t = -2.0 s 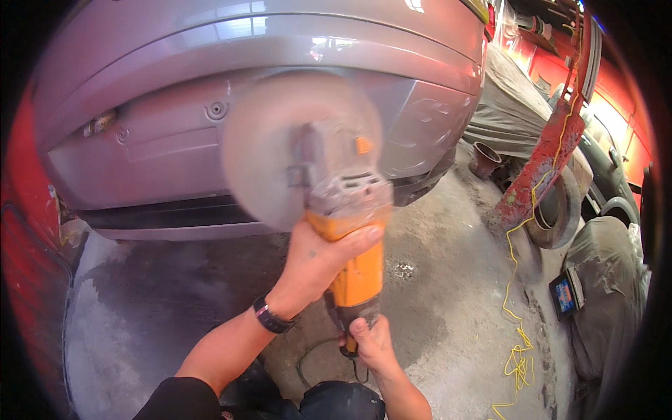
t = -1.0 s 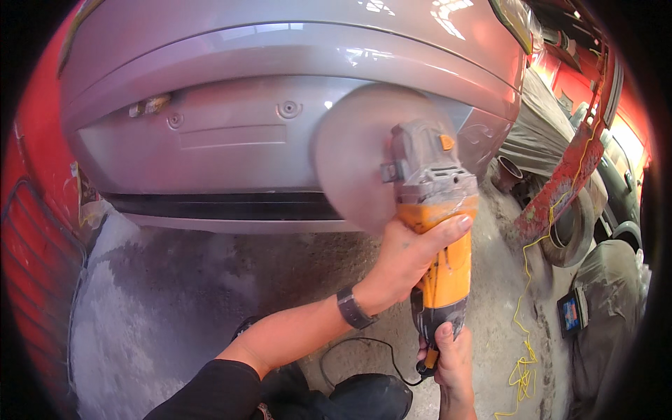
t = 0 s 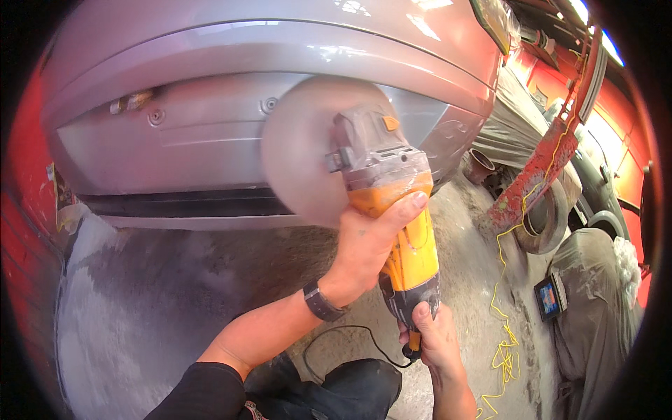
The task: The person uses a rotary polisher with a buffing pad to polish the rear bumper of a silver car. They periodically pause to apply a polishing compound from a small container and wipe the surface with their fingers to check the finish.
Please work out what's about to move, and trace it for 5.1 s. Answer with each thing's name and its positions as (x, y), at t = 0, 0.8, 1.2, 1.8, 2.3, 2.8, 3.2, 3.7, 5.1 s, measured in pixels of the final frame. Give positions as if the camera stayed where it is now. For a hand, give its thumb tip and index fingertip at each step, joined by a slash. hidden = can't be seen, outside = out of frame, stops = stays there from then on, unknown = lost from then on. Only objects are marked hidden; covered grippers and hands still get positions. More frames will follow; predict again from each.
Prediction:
orange rotary polisher with buffing pad: (384, 187) (431, 201) (388, 238) (231, 259) (377, 256) (181, 270) (278, 263) (358, 238) (399, 200)
left hand: (421, 197)/(417, 188) (462, 219)/(456, 211) (417, 255)/(407, 234) (248, 275)/(256, 244) (393, 279)/(377, 250) (193, 284)/(204, 250) (284, 297)/(281, 261) (369, 271)/(366, 243) (414, 234)/(389, 215)
right hand: (423, 304)/(403, 313) (453, 314)/(430, 323) (405, 330)/(388, 334) (294, 338)/(301, 311) (368, 339)/(363, 331) (231, 337)/(246, 303) (263, 338)/(271, 323) (331, 329)/(318, 322) (396, 326)/(369, 325)

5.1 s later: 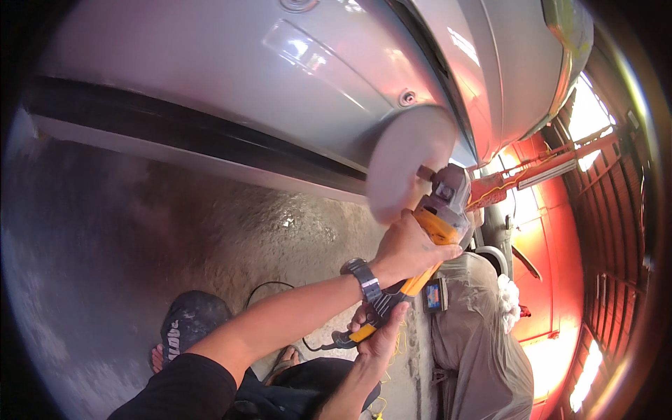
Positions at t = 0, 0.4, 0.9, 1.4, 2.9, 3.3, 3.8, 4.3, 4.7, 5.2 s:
orange rotary polisher with buffing pad: (436, 218) (424, 224) (430, 222) (437, 214) (351, 231) (247, 223) (337, 225) (332, 236) (364, 222) (332, 223)
left hand: (454, 252)/(414, 221) (445, 254)/(404, 226) (449, 252)/(405, 224) (456, 252)/(419, 226) (372, 272)/(362, 231) (284, 271)/(271, 230) (362, 264)/(348, 236) (370, 266)/(346, 235) (389, 260)/(378, 234) (358, 262)/(349, 225)
right hand: (410, 306)/(372, 301) (400, 308)/(362, 301) (408, 306)/(363, 305) (414, 304)/(369, 302) (308, 327)/(284, 312) (241, 320)/(242, 284) (307, 311)/(291, 298) (326, 314)/(315, 293) (333, 302)/(313, 289) (298, 290)/(263, 269)

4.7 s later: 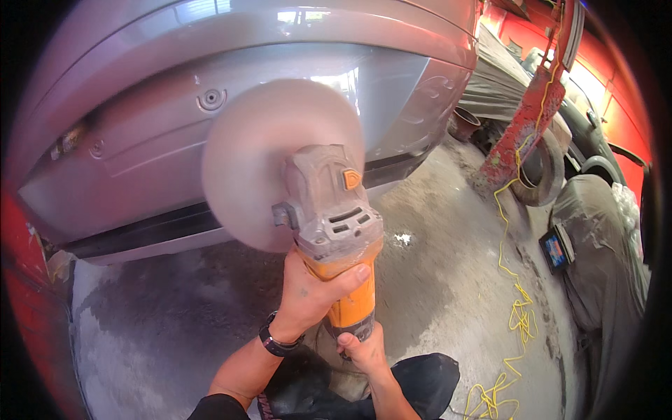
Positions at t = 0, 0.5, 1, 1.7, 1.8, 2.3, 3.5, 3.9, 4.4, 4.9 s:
orange rotary polisher with buffing pad: (336, 231) (324, 244) (333, 230) (334, 226) (318, 227) (414, 186) (469, 165) (462, 181) (475, 154) (439, 210)
left hand: (359, 271)/(346, 240) (358, 279)/(328, 241) (377, 263)/(348, 210) (387, 258)/(361, 215) (377, 263)/(351, 219) (444, 220)/(426, 185) (493, 185)/(479, 171) (490, 199)/(476, 184) (499, 174)/(489, 161) (467, 226)/(453, 205)
right hand: (334, 335)/(334, 320) (313, 325)/(289, 310) (312, 317)/(268, 305) (314, 320)/(262, 306) (301, 323)/(253, 313) (390, 268)/(356, 275) (464, 236)/(433, 247) (464, 250)/(433, 263) (467, 227)/(441, 242) (435, 273)/(417, 280)

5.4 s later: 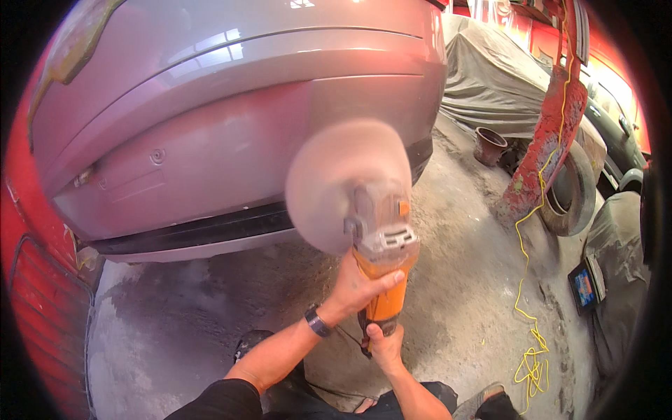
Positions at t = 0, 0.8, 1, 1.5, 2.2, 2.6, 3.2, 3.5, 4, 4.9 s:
orange rotary polisher with buffing pad: (380, 241) (378, 254) (386, 205) (375, 245) (389, 242) (437, 180) (447, 168) (411, 212) (375, 220) (435, 176)
left hand: (404, 273)/(395, 239) (406, 281)/(394, 249) (408, 248)/(397, 211) (403, 273)/(394, 245) (419, 266)/(409, 243) (463, 211)/(456, 197) (474, 197)/(465, 185) (438, 244)/(426, 216) (402, 258)/(390, 217) (463, 208)/(452, 184)
right hand: (371, 324)/(369, 323) (375, 332)/(369, 331) (374, 314)/(374, 301) (368, 330)/(361, 326) (380, 327)/(364, 330) (428, 280)/(397, 290) (438, 265)/(406, 278) (403, 308)/(388, 311) (367, 320)/(368, 303) (426, 282)/(400, 290)

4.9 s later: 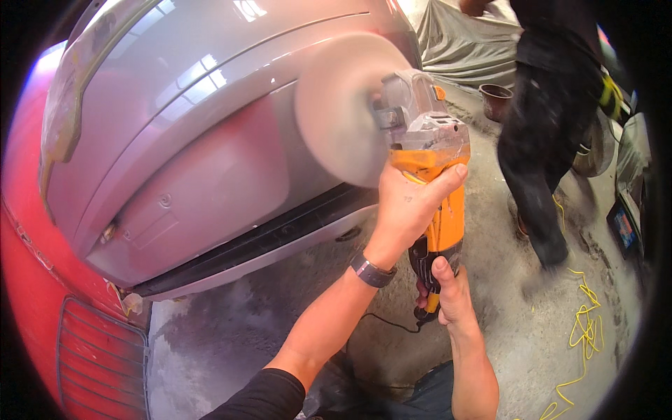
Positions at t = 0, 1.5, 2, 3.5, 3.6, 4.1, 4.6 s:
orange rotary polisher with buffing pad: (424, 149) (402, 260) (360, 309) (266, 286) (271, 272) (245, 310) (328, 241)
left hand: (460, 175)/(445, 153) (420, 282)/(413, 262) (385, 334)/(373, 299) (308, 317)/(284, 275) (315, 311)/(294, 270) (300, 332)/(282, 300) (375, 282)/(352, 236)
right hand: (441, 263)/(423, 275) (422, 337)/(429, 336) (402, 365)/(408, 338) (227, 354)/(222, 317) (231, 344)/(223, 307) (221, 376)/(208, 345) (289, 330)/(263, 311)

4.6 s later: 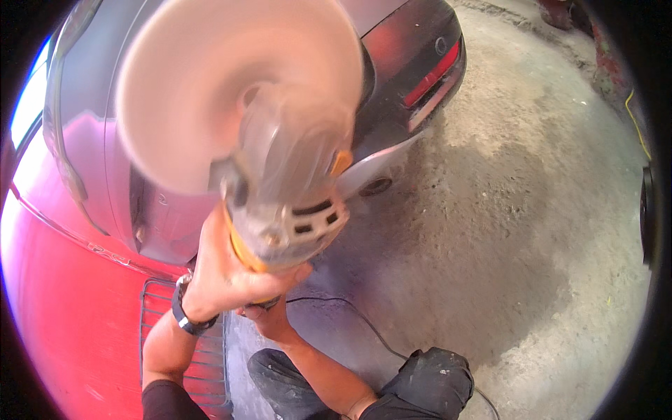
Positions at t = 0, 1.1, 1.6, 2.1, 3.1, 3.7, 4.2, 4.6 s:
orange rotary polisher with buffing pad: (279, 205) (266, 188) (209, 218) (188, 309) (189, 352) (167, 333) (173, 327) (201, 309)
left hand: (302, 273)/(283, 200) (284, 265)/(237, 165) (207, 259)/(207, 216) (181, 326)/(190, 293) (185, 372)/(183, 342) (160, 352)/(154, 319) (170, 345)/(165, 314) (198, 328)/(198, 298)
right hand: (245, 310)/(240, 284) (277, 307)/(272, 280) (263, 298)/(283, 286) (232, 340)/(245, 310) (198, 328)/(180, 302) (227, 303)/(202, 273) (276, 343)/(253, 354) (254, 315)/(229, 316)

